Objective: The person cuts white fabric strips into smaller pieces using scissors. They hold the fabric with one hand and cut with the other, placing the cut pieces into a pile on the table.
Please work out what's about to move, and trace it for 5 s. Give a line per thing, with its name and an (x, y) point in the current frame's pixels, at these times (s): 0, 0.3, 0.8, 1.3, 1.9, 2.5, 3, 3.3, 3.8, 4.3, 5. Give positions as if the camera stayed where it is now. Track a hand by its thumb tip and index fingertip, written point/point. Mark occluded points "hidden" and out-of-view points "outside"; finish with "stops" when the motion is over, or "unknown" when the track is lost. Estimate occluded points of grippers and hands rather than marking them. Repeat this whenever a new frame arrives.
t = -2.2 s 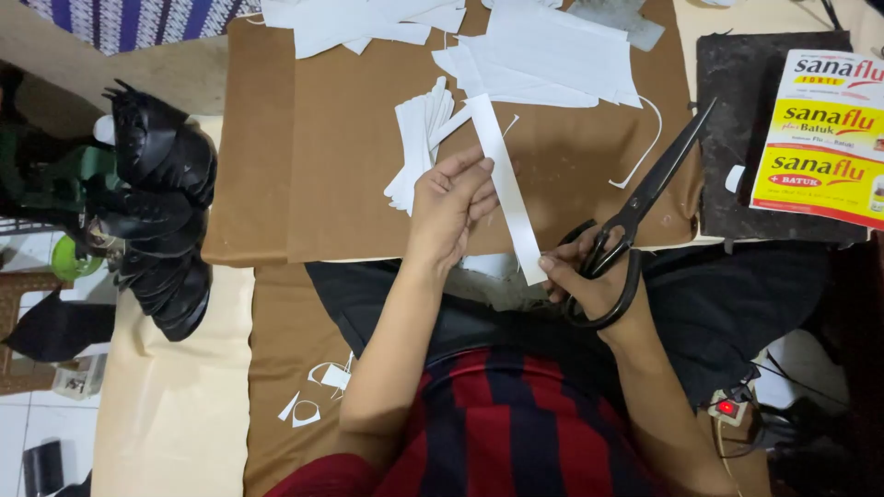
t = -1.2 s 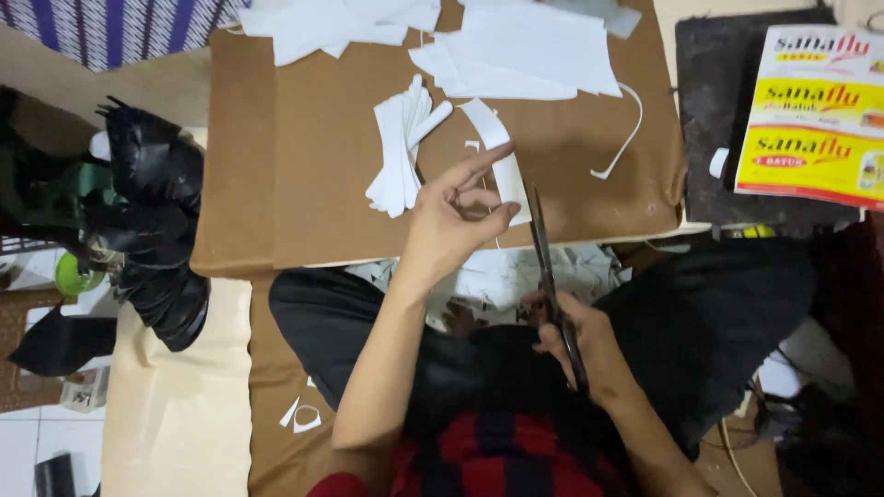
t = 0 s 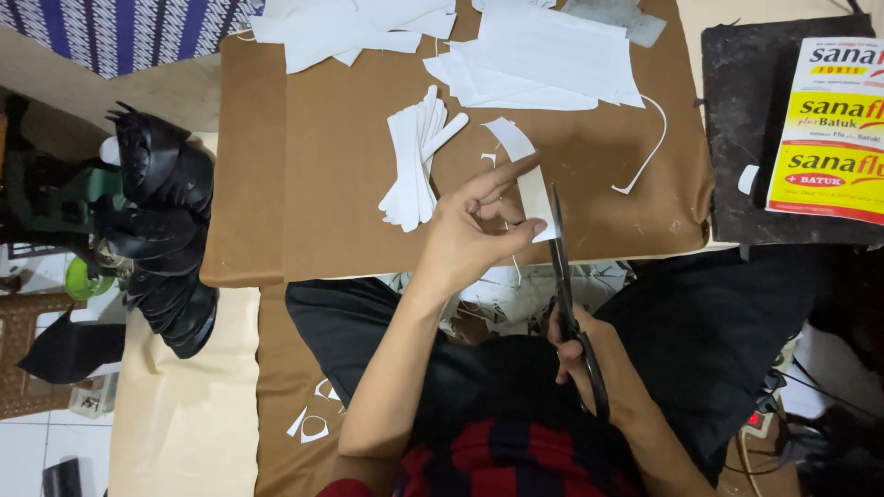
large black scissors: (565, 297) (564, 298) (563, 291) (564, 291) (564, 290) (569, 295) (564, 293) (571, 287) (566, 285) (570, 285) (574, 281)
narrow white fabric strip: (529, 174) (528, 175) (525, 174) (531, 186) (529, 186) (537, 187) (534, 188) (544, 203) (537, 207) (546, 224) (554, 234)
left hand: (541, 223)/(536, 156) (540, 223)/(535, 159) (540, 221)/(530, 150) (547, 233)/(539, 164) (548, 237)/(536, 154) (550, 234)/(544, 164) (542, 207)/(530, 138) (550, 219)/(540, 151) (546, 216)/(530, 138) (547, 225)/(537, 159) (558, 246)/(551, 170)
right hand: (573, 353)/(554, 346) (567, 348)/(553, 350) (548, 333)/(558, 350) (563, 339)/(552, 345) (550, 331)/(558, 351) (566, 334)/(557, 347) (559, 329)/(558, 347) (548, 313)/(545, 318) (550, 320)/(557, 337) (552, 316)/(538, 315) (568, 319)/(539, 296)

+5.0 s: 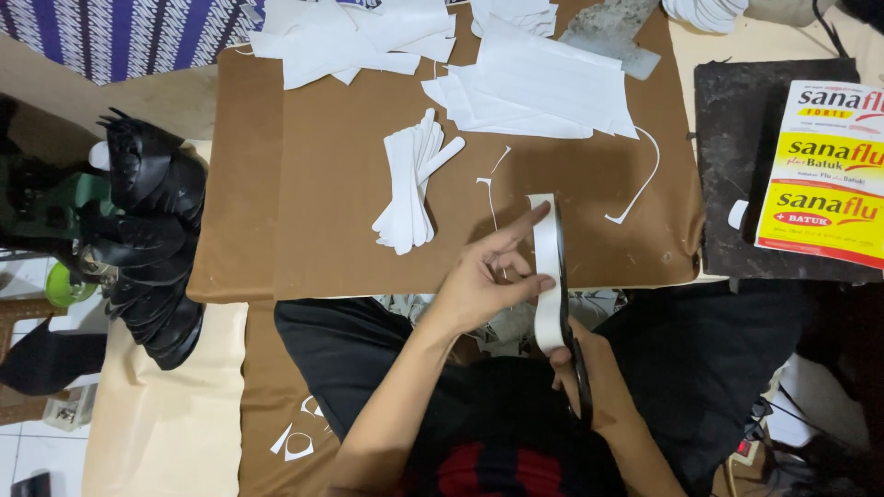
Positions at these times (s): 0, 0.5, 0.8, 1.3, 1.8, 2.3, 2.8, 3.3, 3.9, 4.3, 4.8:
large black scissors: (566, 315) (565, 314) (566, 313) (562, 309) (569, 299) (568, 300) (576, 305) (573, 307) (581, 295) (568, 293) (563, 295)
narrow white fabric strip: (548, 271) (550, 274) (551, 274) (542, 272) (540, 309) (541, 245) (520, 240) (523, 249) (541, 209) (519, 201) (526, 213)
left hand: (552, 284)/(546, 206) (554, 287)/(547, 210) (554, 289)/(548, 210) (551, 280)/(545, 209) (559, 254)/(553, 266) (541, 240)/(536, 251) (539, 237)/(533, 250) (547, 244)/(547, 247) (502, 200)/(499, 190) (556, 231)/(542, 214) (544, 232)/(529, 199)
right hand: (561, 357)/(531, 327) (557, 349)/(536, 321) (562, 352)/(531, 326) (544, 340)/(537, 317) (576, 351)/(547, 340) (576, 358)/(550, 352) (592, 362)/(557, 352) (589, 363)/(552, 355) (598, 354)/(554, 350) (571, 345)/(540, 337) (568, 347)/(547, 350)

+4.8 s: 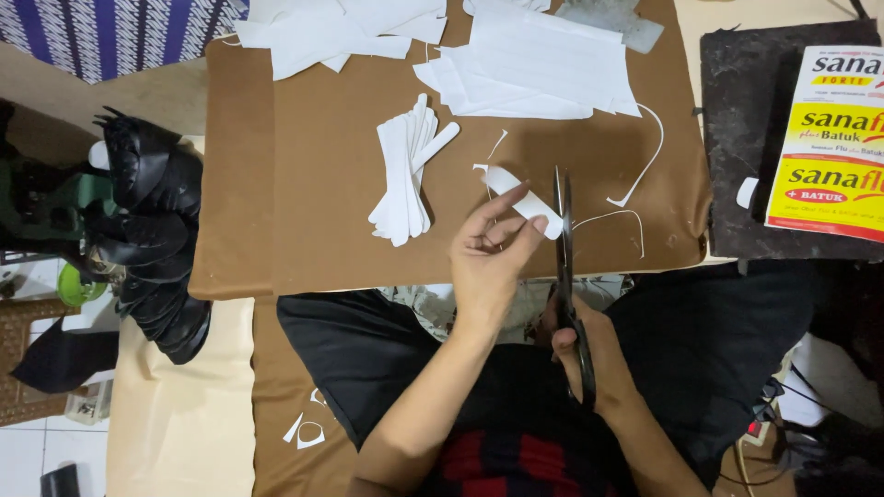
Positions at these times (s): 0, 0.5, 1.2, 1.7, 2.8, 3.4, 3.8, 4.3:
narrow white fabric strip: (524, 200) (528, 202) (526, 192) (525, 189) (530, 193) (538, 203) (539, 208) (550, 229)
left hand: (542, 220)/(526, 186) (548, 232)/(541, 215) (542, 234)/(531, 180) (541, 234)/(533, 173) (546, 241)/(538, 171) (551, 242)/(544, 169) (551, 245)/(541, 170) (550, 234)/(538, 161)
right hand: (570, 338)/(550, 339) (576, 348)/(529, 323) (581, 359)/(555, 353) (559, 351)/(559, 357) (550, 332)/(563, 352) (579, 352)/(543, 343) (552, 337)/(563, 356) (556, 343)/(555, 347)

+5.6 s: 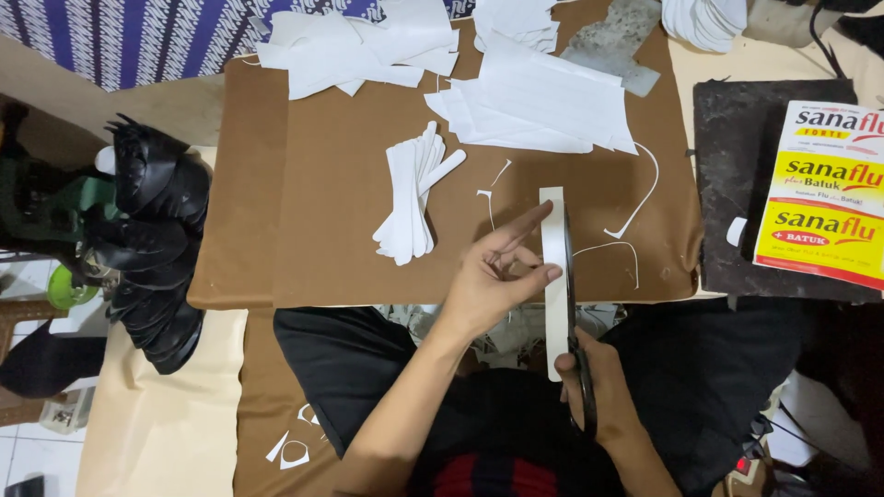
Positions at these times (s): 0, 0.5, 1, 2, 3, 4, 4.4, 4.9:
large black scissors: (572, 315) (580, 309) (568, 313) (574, 316) (617, 265) (634, 202) (586, 211) (561, 249)
narrow white fabric strip: (555, 283) (562, 309) (545, 295) (541, 250) (530, 272) (411, 224) stops
thin white fabric trimming: (490, 214) (490, 214) (490, 214) (490, 214) (490, 214) (490, 214) (527, 262) hidden
arched white fabric trimming: (613, 244) (613, 244) (613, 244) (613, 244) (613, 244) (613, 244) (562, 248) hidden
left hand: (558, 271)/(549, 206) (565, 300)/(563, 234) (556, 245)/(546, 259) (550, 249)/(547, 263) (531, 225)/(541, 200) (477, 190)/(474, 186) (550, 235)/(541, 201) (533, 231)/(512, 257)
right hand: (562, 363)/(551, 366) (576, 351)/(549, 348) (569, 368)/(550, 364) (587, 369)/(568, 381) (554, 315)/(587, 293) (620, 225)/(642, 214) (580, 249)/(602, 220) (567, 278)/(573, 253)

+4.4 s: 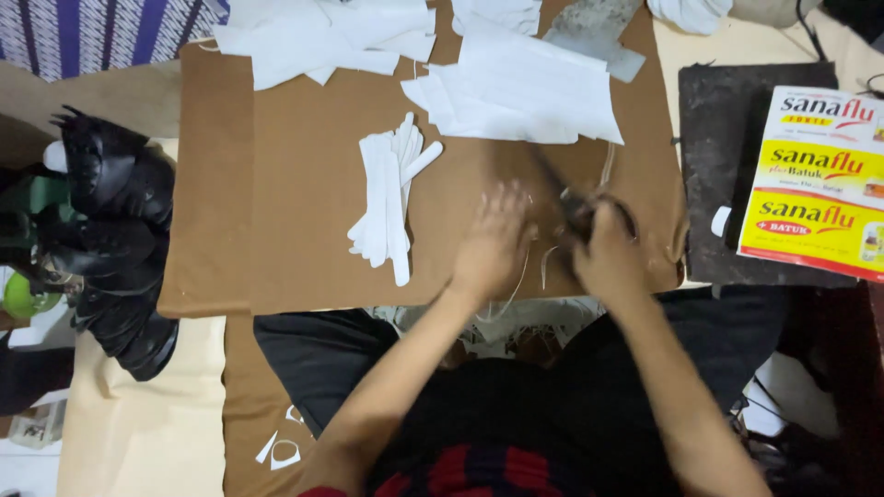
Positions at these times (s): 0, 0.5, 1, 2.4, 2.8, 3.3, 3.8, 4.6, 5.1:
large black scissors: (572, 204) (549, 247) (602, 194) (654, 222) (615, 221) (598, 321) (554, 342) stops
stack of white fabric sheets: (517, 92) (517, 92) (520, 98) (550, 188) (547, 199) (548, 214) stops
white fabric sheet: hidden hidden (533, 98) (535, 181) (532, 190) (531, 194) stops
left hand: (536, 231)/(526, 195) (519, 230)/(499, 257) (552, 150)/(544, 72) (528, 184)/(492, 162) (502, 202)/(488, 205) (527, 237)/(517, 198) (523, 252)/(527, 211) stops
right hand: (567, 243)/(588, 214) (555, 276)/(560, 250) (587, 226)/(604, 216) (636, 200)/(643, 198) (592, 235)/(602, 239) (584, 337)/(577, 341) (547, 376)/(533, 375) (542, 377)/(536, 387) (540, 377)/(537, 380)

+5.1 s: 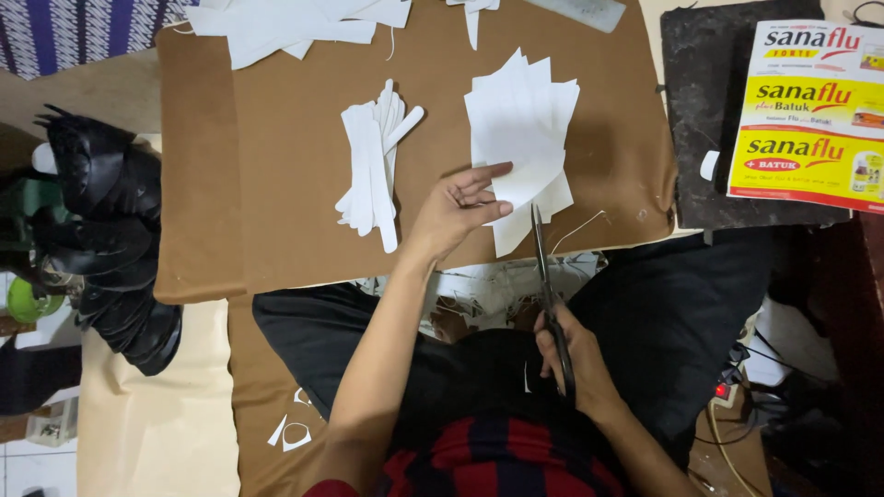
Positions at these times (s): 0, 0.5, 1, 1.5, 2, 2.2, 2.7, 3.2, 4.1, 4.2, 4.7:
large black scissors: (546, 293) (537, 279) (537, 275) (537, 278) (537, 286) (535, 282) (534, 286) (534, 291) (531, 286) (531, 286) (530, 270)
white fabric sheet: (515, 149) (521, 162) (521, 160) (522, 163) (520, 164) (521, 175) (520, 179) (519, 181) (521, 194) (522, 194) (524, 203)
left hand: (511, 211)/(510, 168) (520, 226)/(511, 178) (521, 228)/(514, 181) (522, 233)/(515, 186) (514, 224)/(504, 182) (517, 240)/(509, 196) (518, 245)/(508, 201) (510, 231)/(498, 186) (516, 240)/(502, 200) stops
right hand: (536, 329)/(533, 334) (533, 299)/(533, 327) (533, 298)/(529, 323) (531, 296)/(532, 332) (531, 301)/(533, 342) (533, 302)/(531, 346) (529, 302)/(533, 349) (524, 306)/(534, 353) (521, 297)/(529, 345) (519, 296)/(530, 345) (520, 281)/(523, 331)

